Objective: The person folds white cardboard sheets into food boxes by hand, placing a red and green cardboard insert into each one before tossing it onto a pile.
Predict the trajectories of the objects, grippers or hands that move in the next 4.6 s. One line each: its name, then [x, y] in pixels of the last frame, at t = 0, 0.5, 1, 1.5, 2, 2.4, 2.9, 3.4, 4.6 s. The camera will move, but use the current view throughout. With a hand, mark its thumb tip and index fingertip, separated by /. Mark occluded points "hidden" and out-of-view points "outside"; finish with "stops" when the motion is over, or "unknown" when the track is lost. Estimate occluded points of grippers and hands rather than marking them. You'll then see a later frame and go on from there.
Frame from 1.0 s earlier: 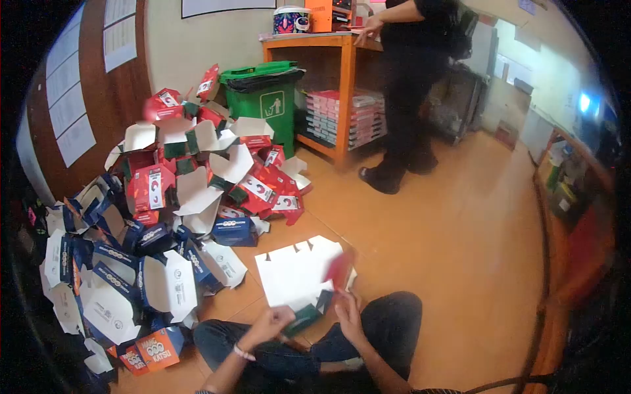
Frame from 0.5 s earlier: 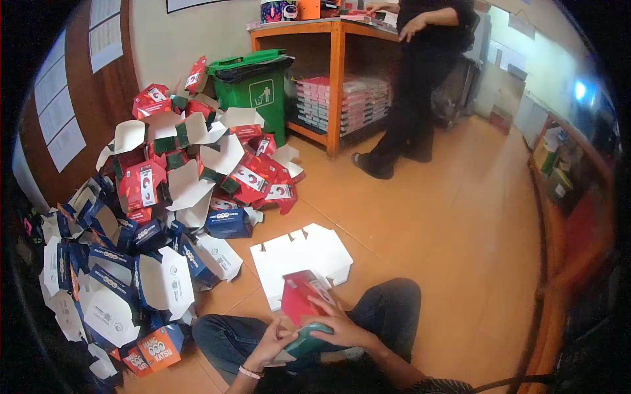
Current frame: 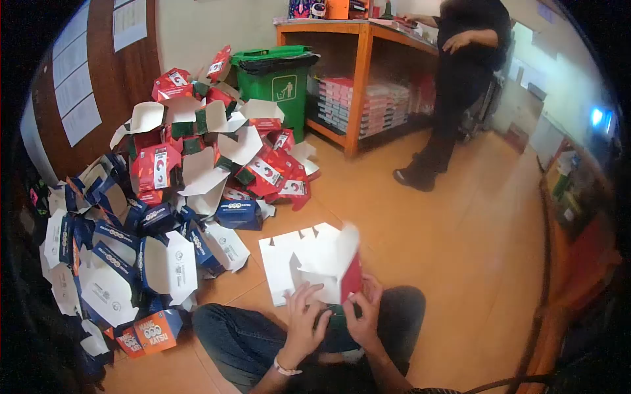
red and green cardboard food box: [330, 286] [324, 261] [313, 311] [310, 310] [316, 304] [336, 284] [340, 258] [338, 268] [212, 60]
left hand: [325, 314]/[317, 308] [281, 298]/[275, 280] [310, 317]/[308, 310] [311, 310]/[310, 298] [320, 327]/[314, 315] [317, 298]/[314, 289] [322, 323]/[281, 285] [312, 314]/[289, 285] [305, 293]/[305, 283]
right hand: [349, 296]/[351, 298] [391, 278]/[393, 266] [361, 308]/[355, 303] [329, 315]/[328, 302] [345, 301]/[349, 301] [369, 290]/[376, 290] [383, 278]/[383, 284] [392, 272]/[382, 262] [389, 291]/[383, 284]

